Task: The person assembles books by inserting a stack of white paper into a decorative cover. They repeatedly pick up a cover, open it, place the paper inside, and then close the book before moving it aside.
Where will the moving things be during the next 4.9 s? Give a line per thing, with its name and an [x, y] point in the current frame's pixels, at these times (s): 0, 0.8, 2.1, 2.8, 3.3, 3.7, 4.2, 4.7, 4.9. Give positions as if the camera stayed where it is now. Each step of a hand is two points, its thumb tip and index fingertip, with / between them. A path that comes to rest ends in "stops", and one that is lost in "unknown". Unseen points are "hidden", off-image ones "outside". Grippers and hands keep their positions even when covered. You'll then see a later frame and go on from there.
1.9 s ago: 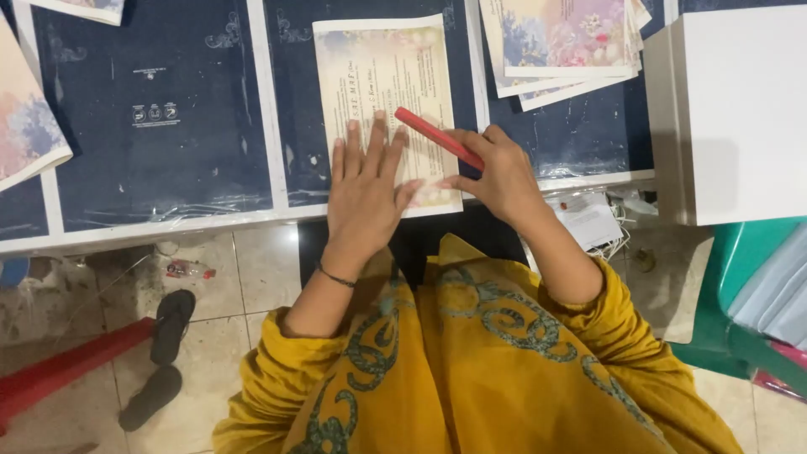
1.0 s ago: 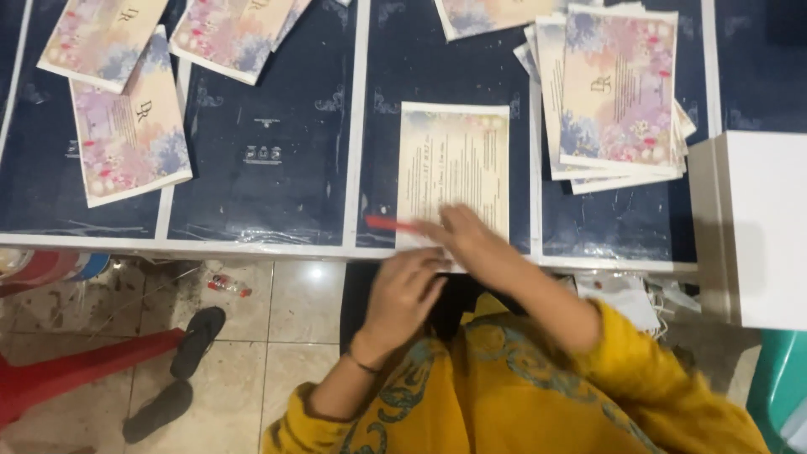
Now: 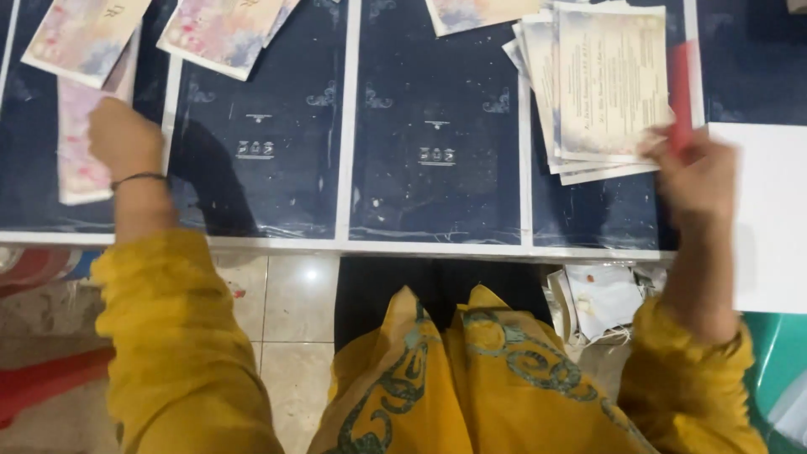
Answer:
red folding stick: [681, 107] [532, 240] [526, 180] outside outside outside outside [709, 182] [618, 172]
floral book cover: [612, 83] [618, 119] stops
floral book cover: [91, 126] [444, 208] [429, 180] [405, 181] [413, 176] [407, 177] [406, 177] [414, 179] [378, 177]
white paper insert: [767, 217] [767, 217] [767, 217] [786, 216] [741, 205] [769, 192] [793, 216] [651, 183] [485, 202]
left hand: [134, 124]/[123, 115] [499, 267]/[480, 262] [323, 211]/[318, 205] [289, 225]/[279, 214] [354, 232]/[356, 221] [384, 237]/[388, 230] [389, 237]/[388, 233] [422, 240]/[422, 227] [434, 239]/[431, 221]
right hand: [645, 144]/[650, 136] [506, 247]/[501, 237] [525, 227]/[537, 198] [805, 219]/outside [727, 181]/[768, 174] outside outside [707, 216]/[696, 220] [561, 197]/[584, 199]

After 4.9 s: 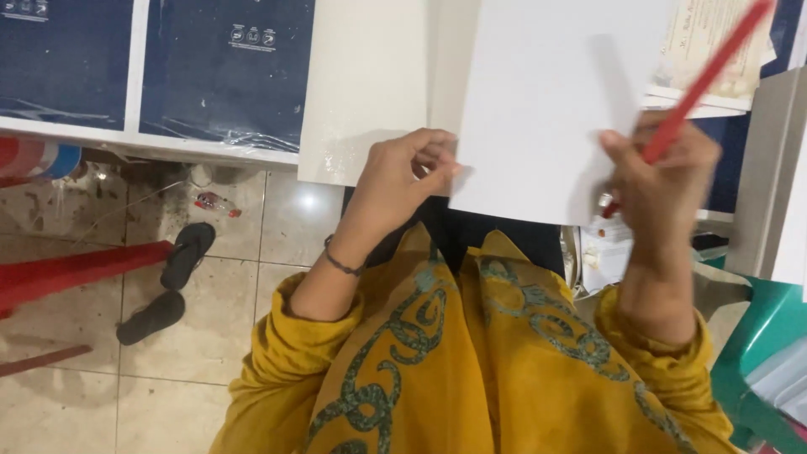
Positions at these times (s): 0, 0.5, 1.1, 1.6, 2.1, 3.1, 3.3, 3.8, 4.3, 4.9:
red folding stick: [687, 107] [610, 90] [569, 75] [551, 77] [527, 131] [443, 154] [546, 44] outside [699, 93] [584, 117]
floral book cover: [391, 88] [373, 86] [374, 79] [383, 83] [470, 96] [475, 95] [478, 102] [612, 36] [719, 2] [719, 2]
floral book cover: outside outside outside outside outside outside outside outside outside [535, 11]
white paper insert: [555, 107] [507, 92] [514, 93] [511, 91] hidden hidden hidden hidden hidden hidden
left hand: [453, 167]/[451, 145] [424, 170]/[426, 144] [425, 168]/[434, 141] [355, 194]/[350, 157] [506, 169]/[499, 116] [444, 199]/[430, 153] [441, 190]/[425, 137] [383, 27]/outside outside [406, 95]/[397, 73]
right hand: [607, 134]/[633, 139] [561, 114]/[571, 108] [532, 123]/[570, 128] [525, 125]/[564, 127] [512, 179]/[539, 120] [464, 126]/[456, 142] [537, 66]/[543, 59] [687, 39]/[705, 44] [687, 122]/[685, 125] [547, 135]/[539, 129]

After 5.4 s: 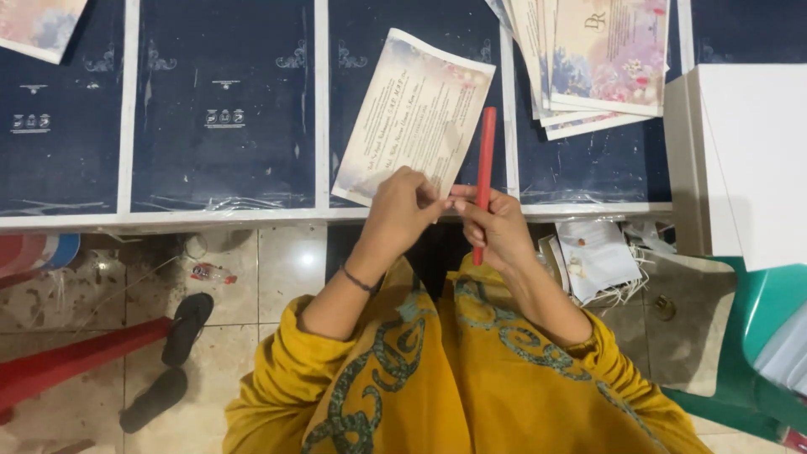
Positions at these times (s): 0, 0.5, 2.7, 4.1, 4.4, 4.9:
red folding stick: [484, 184] [472, 159] hidden [509, 112] [487, 110] [479, 116]
floral book cover: [414, 126] [415, 128] [372, 129] [322, 135] stops
white paper insert: [759, 161] [759, 161] hidden [433, 133] stops
left hand: [454, 209]/[433, 204] [433, 193]/[428, 191] [329, 135]/[328, 113] [378, 202]/[379, 176] [378, 199]/[380, 177] [386, 262]/[391, 243]

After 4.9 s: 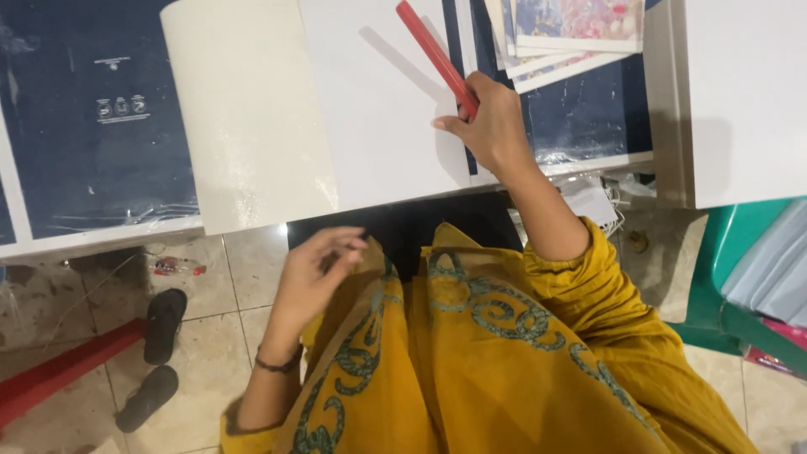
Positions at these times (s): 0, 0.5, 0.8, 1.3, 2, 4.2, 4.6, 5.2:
red folding stick: [440, 63] [439, 56] [413, 127] [445, 63] [303, 109] [442, 105] [440, 110] [435, 113]
floral book cover: [252, 113] [317, 101] [364, 90] [365, 87] [366, 93] outside stops
left hand: [353, 250]/[356, 228] [360, 151]/[349, 107] [407, 165]/[380, 105] [410, 190]/[398, 137] [417, 231]/[429, 192] unknown
right hand: [434, 120]/[465, 110] [430, 105]/[438, 117] [420, 177]/[433, 104] [459, 115]/[459, 88] [314, 81]/[337, 73] [468, 119]/[469, 95] [467, 124]/[466, 101] [460, 124]/[463, 102]

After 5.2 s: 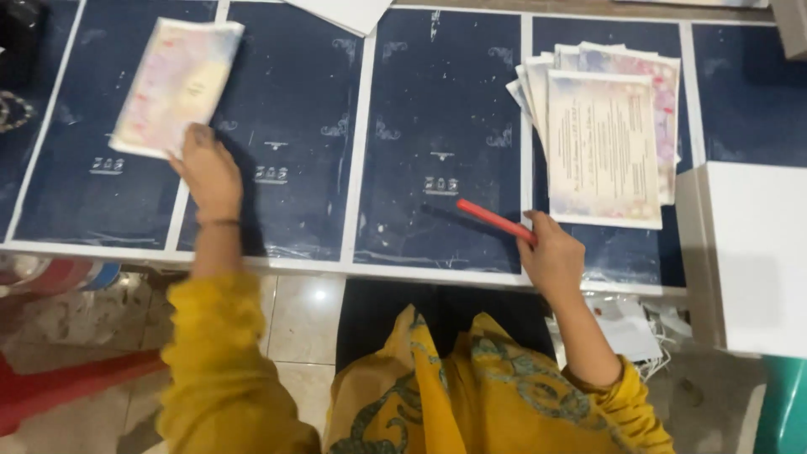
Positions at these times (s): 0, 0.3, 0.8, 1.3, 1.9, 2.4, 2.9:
red folding stick: [499, 222] [514, 201] [522, 249] [546, 255] [587, 262] [537, 254] [488, 222]
floral book cover: [178, 88] [276, 149] [462, 228] [474, 258] [500, 227] [448, 257] [443, 251]
left hand: [219, 138]/[206, 124] [278, 202]/[265, 190] [366, 245]/[362, 242] [446, 321]/[469, 270] [431, 279]/[413, 259] [489, 302]/[482, 293] [454, 281]/[453, 274]
right hand: [519, 235]/[524, 218] [532, 222]/[540, 212] [491, 273]/[487, 267] [510, 274]/[507, 269] [521, 265]/[549, 290] [495, 272]/[495, 270] [499, 271]/[503, 267]

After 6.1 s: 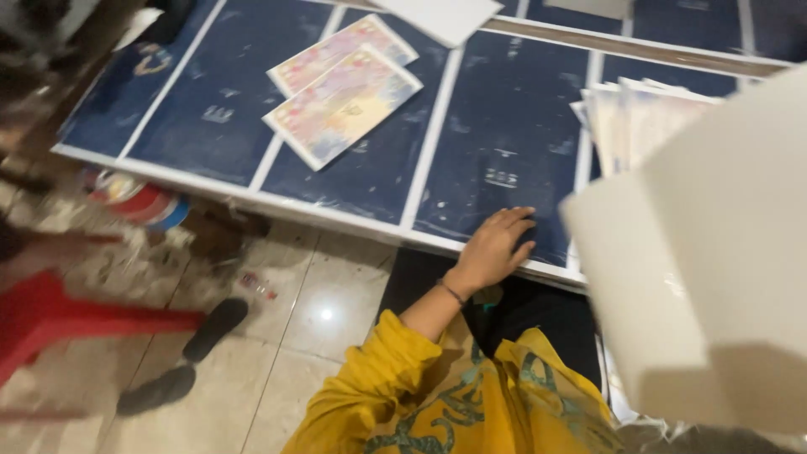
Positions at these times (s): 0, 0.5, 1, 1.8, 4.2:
red folding stick: hidden [792, 324] [669, 279] [582, 248] hidden
floral book cover: hidden [672, 294] [564, 163] [488, 223] [478, 206]
left hand: [535, 243]/[535, 224] [544, 287]/[570, 286] [402, 230]/[441, 228] [411, 207]/[411, 162] [395, 181]/[395, 158]

